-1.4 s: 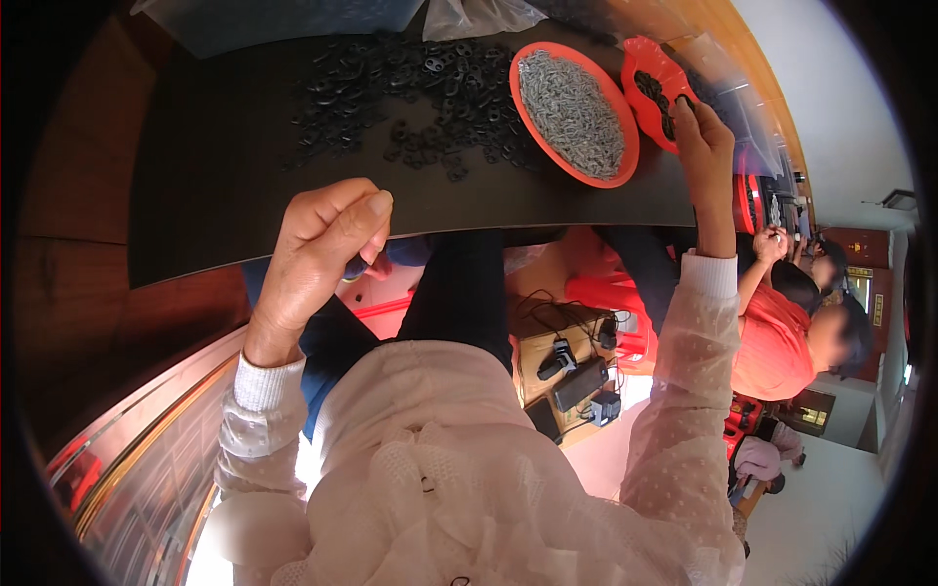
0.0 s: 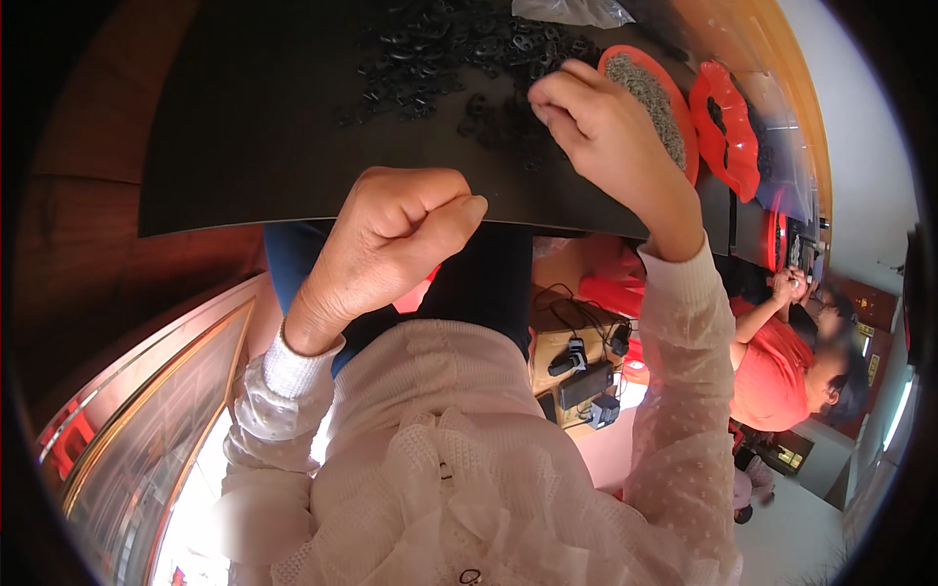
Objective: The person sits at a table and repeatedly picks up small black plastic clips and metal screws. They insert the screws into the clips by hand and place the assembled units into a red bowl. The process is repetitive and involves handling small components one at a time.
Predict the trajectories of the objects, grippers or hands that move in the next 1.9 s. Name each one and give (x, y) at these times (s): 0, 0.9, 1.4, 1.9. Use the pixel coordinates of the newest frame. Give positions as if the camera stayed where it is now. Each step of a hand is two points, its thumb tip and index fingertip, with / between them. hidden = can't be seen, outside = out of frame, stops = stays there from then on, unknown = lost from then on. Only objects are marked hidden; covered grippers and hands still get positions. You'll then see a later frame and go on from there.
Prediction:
black plastic clip: hidden (509, 171) (480, 186) hidden
left hand: (471, 201)/(428, 238) (479, 184)/(465, 199) (462, 201)/(460, 213) (462, 192)/(467, 206)
right hand: (546, 108)/(548, 104) (524, 182)/(532, 171) (495, 209)/(510, 204) (481, 185)/(494, 176)

